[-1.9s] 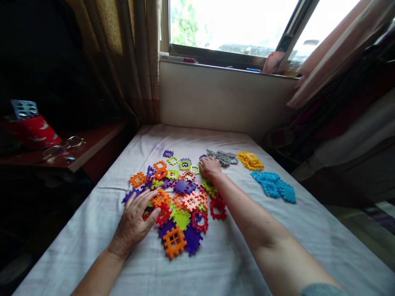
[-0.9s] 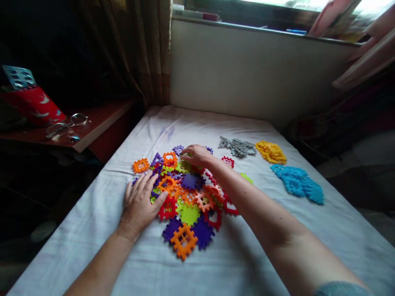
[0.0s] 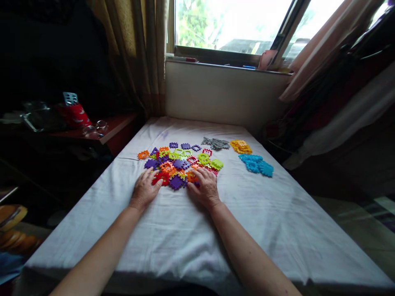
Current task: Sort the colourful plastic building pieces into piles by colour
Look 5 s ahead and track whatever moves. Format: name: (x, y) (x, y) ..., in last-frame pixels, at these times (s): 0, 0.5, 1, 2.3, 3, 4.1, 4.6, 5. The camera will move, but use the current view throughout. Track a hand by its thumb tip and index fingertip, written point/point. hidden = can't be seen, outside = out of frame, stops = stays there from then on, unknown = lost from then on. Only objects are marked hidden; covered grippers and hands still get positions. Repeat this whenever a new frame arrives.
orange window tile: (192, 177) (213, 175) hidden (226, 179) (237, 178) (239, 181) stops
purple solid tile: (177, 183) (180, 185) (187, 194) stops
left hand: (160, 179)/(158, 172) (177, 187)/(173, 176) (171, 184)/(169, 175) (165, 182)/(163, 175) (166, 170)/(168, 169) (172, 177)/(168, 172) (167, 180)/(164, 170) (165, 172)/(163, 172)
right hand: (189, 182)/(191, 170) (209, 179)/(215, 170) (215, 179)/(213, 172) (223, 177)/(226, 171) (233, 174)/(230, 169) (243, 176)/(242, 172) (239, 175)/(236, 172) (240, 175)/(236, 171)

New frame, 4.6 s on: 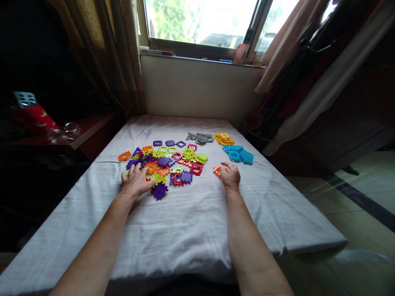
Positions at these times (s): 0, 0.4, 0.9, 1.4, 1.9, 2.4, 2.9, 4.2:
orange square tile: (151, 168) (150, 168) (154, 170) (177, 171) (224, 161) (222, 168) hidden hidden
left hand: (153, 179)/(149, 170) (149, 172)/(147, 172) (157, 174)/(148, 168) (174, 167)/(172, 166) (181, 188)/(179, 172) (153, 174)/(152, 167) (141, 171)/(140, 170) (138, 169)/(140, 169)
right hand: (223, 166)/(220, 164) (223, 166)/(220, 163) (222, 164)/(218, 162) (199, 167)/(200, 163) (227, 162)/(226, 161) (223, 165)/(221, 161) (184, 164)/(184, 164) (159, 177)/(165, 173)

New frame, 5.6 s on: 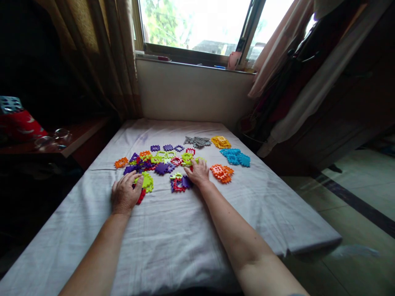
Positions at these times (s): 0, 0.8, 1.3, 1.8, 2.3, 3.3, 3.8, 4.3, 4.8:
orange frame tile: hidden hidden hidden hidden hidden hidden hidden (151, 148) (186, 155)
small orange tile: hidden hidden (158, 165) (162, 167) (195, 159) hidden hidden hidden hidden
left hand: (141, 177)/(141, 176) (157, 178)/(153, 175) (157, 179)/(157, 173) (152, 176)/(154, 172) (148, 174)/(150, 170) (153, 167)/(150, 162) (142, 158)/(138, 154) (150, 147)/(146, 147) (183, 150)/(179, 151)
right hand: (185, 168)/(190, 160) (168, 169)/(166, 165) (168, 165)/(169, 166) (163, 170)/(164, 170) (196, 163)/(195, 164) (204, 158)/(204, 159) (207, 156)/(206, 157) (205, 154)/(204, 155) (191, 150)/(189, 153)

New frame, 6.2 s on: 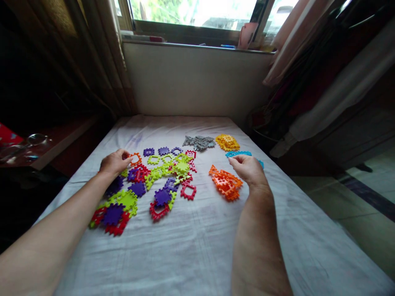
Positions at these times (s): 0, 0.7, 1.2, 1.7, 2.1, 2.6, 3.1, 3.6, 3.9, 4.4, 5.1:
orange window tile: (104, 173) (104, 173) (105, 171) (105, 170) (103, 162) (183, 171) hidden hidden hidden hidden hidden
orange frame tile: (135, 159) (189, 166) hidden hidden hidden hidden hidden hidden hidden hidden hidden
pile of orange tiles: (226, 183) (226, 183) (226, 183) (226, 183) (226, 183) (226, 183) (221, 177) (213, 163) (209, 158) (207, 158) (211, 163)
left hand: (133, 158)/(129, 157) (168, 169)/(165, 165) (106, 176)/(100, 171) (108, 173)/(98, 172) (99, 164)/(96, 163) (181, 174)/(177, 172) (185, 161)/(183, 154) (193, 163)/(191, 155) (187, 169)/(186, 161) (165, 155)/(160, 148) (119, 171)/(118, 168)
right hand: (229, 159)/(227, 164) (197, 169)/(192, 169) (229, 172)/(228, 171) (224, 165)/(225, 165) (220, 161)/(219, 161) (183, 174)/(180, 167) (217, 180)/(222, 166) (206, 172)/(213, 160) (207, 165)/(213, 155) (204, 164)/(211, 154) (164, 167)/(167, 161)

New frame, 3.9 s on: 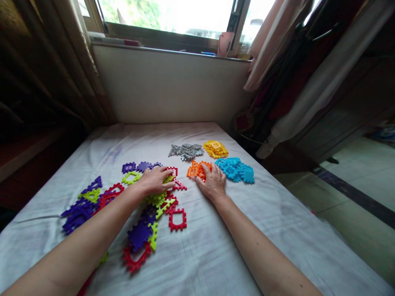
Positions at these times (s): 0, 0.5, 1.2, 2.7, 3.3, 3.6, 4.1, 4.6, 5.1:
lime green tile: hidden hidden hidden (206, 209) (207, 227) stops
lime green solid tile: hidden (161, 202) (161, 202) (161, 202) (164, 206) (206, 187) (205, 198) hidden hidden
lime green cut-out tile: hidden hidden hidden hidden hidden hidden hidden (165, 225) (189, 211)
left hand: (175, 184)/(174, 174) (150, 169)/(143, 161) (89, 197)/(90, 191) (64, 243)/(75, 228) (64, 242)/(75, 228) (65, 241)/(74, 228) (67, 241)/(75, 228) (75, 248)/(84, 231) (136, 264)/(141, 241)
right hand: (197, 176)/(202, 165) (193, 176)/(200, 165) (148, 185)/(152, 177) (207, 205)/(207, 200) (159, 236)/(159, 223) (204, 203)/(204, 193) (200, 215)/(198, 206) (169, 227)/(166, 219) (187, 214)/(187, 205)

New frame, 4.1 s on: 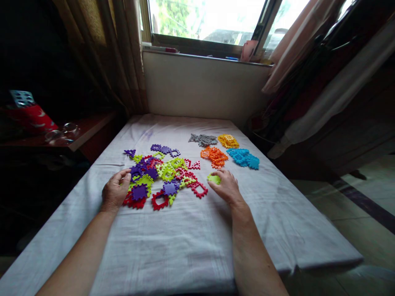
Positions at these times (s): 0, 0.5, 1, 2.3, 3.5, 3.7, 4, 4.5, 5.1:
lime green cut-out tile: hidden (185, 180) (203, 175) hidden hidden hidden hidden hidden hidden
lime green frame tile: hidden hidden (122, 190) (122, 190) (120, 187) (120, 186) (119, 176) (142, 180) (139, 183)
left hand: (129, 174)/(130, 171) (137, 176)/(139, 171) (168, 194)/(170, 185) (120, 179)/(119, 176) (120, 193)/(120, 192) (121, 190)/(119, 189) (120, 183)/(121, 180) (144, 189)/(146, 184) (139, 185)/(141, 178)
right hand: (210, 181)/(209, 175) (188, 182)/(186, 178) (202, 177)/(201, 172) (184, 189)/(187, 180) (200, 182)/(199, 177) (189, 187)/(190, 183) (183, 179)/(179, 174) (174, 177)/(173, 171) (212, 175)/(208, 169)

